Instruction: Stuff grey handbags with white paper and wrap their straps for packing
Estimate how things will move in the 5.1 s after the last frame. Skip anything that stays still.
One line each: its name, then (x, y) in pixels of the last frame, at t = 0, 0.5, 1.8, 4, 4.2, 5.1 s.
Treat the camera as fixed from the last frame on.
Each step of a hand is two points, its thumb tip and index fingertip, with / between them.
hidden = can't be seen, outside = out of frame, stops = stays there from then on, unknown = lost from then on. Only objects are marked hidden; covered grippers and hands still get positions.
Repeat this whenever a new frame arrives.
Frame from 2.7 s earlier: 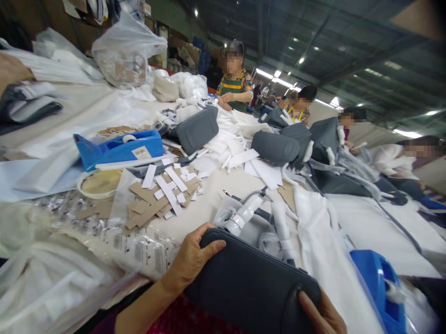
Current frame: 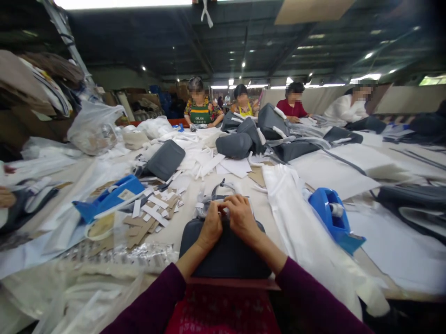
white foam strip: hidden hidden hidden hidden (258, 146) (269, 223)
left hand: (220, 214)/(225, 209) (234, 222)/(231, 221) (201, 221)/(196, 221) unknown
right hand: (230, 212)/(222, 211) (236, 197)/(232, 197) (238, 226)/(236, 229) (253, 162)/(251, 157) (263, 149)/(262, 148) (281, 228)/(283, 231)

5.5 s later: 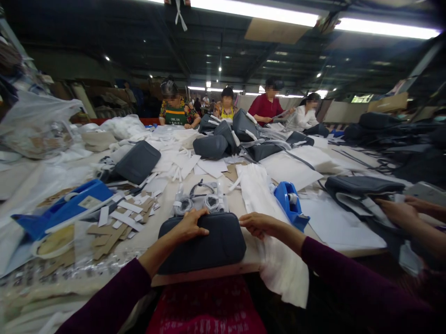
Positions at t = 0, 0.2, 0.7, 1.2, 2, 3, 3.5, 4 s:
grey handbag with wrapped handles: (202, 239) (203, 239) (203, 240) (203, 241) (200, 232) (201, 245) (187, 224) (194, 246)
left hand: (207, 233)/(209, 219) (207, 233)/(210, 218) (208, 234)/(211, 221) (208, 237)/(210, 221) (211, 244)/(209, 221) (209, 238)/(210, 218) (196, 222)/(200, 218) (161, 236)/(164, 233)
right hand: (241, 228)/(241, 228) (239, 230)/(233, 228) (246, 232)/(241, 230) (235, 227)/(235, 226) (229, 214)/(222, 210) (207, 228)/(199, 206) unknown

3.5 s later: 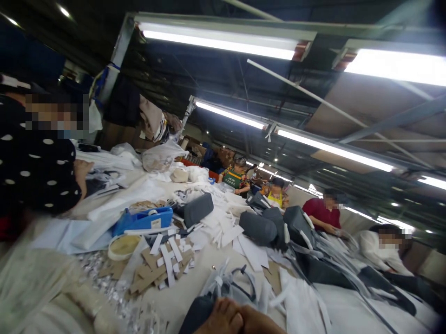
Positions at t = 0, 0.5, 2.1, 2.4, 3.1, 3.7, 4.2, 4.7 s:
grey handbag with wrapped handles: (220, 317) outside outside outside outside outside outside outside
left hand: (231, 325)/(238, 324) (197, 314)/(199, 312) (216, 313)/(223, 320) unknown

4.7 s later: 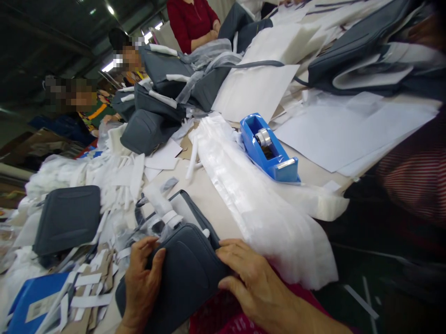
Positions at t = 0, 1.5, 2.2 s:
grey handbag with wrapped handles: (178, 274) (173, 280) (174, 287)
left hand: (161, 247)/(154, 241) (164, 251)/(166, 246) (158, 263)/(165, 256)
right hand: (223, 281)/(212, 269) (204, 255)/(194, 229) (165, 262)/(159, 265)

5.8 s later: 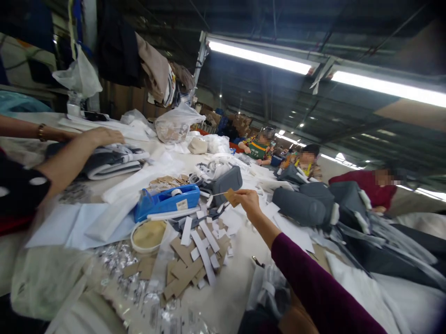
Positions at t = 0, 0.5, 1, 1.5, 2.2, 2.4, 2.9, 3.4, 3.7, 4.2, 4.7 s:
brown hang tag with string: (231, 197) (376, 268) outside outside outside outside outside outside outside outside outside
right hand: (235, 194)/(233, 194) (383, 265)/(372, 263) outside outside outside outside/(394, 324) outside/(396, 309) outside/(411, 317) outside/(419, 318) outside/(394, 313) outside/(398, 317)

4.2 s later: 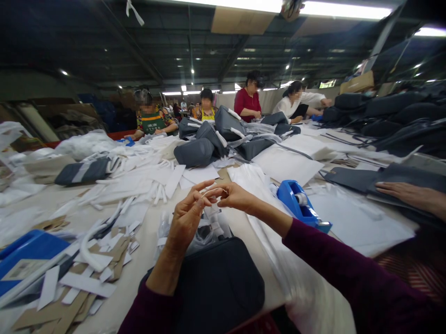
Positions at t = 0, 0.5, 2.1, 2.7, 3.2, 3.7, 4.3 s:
grey handbag with wrapped handles: (211, 281) (211, 281) (210, 244) (205, 250) (208, 264) (209, 245) (208, 279)
brown hang tag with string: (217, 198) (229, 207) hidden (205, 184) hidden hidden hidden
left hand: (205, 199)/(210, 207) (200, 196)/(205, 204) (194, 208)/(189, 208) (190, 199)/(187, 196) (190, 201)/(180, 191) (188, 198)/(183, 190) (188, 204)/(185, 185)
right hand: (221, 207)/(206, 199) (208, 209)/(202, 202) unknown

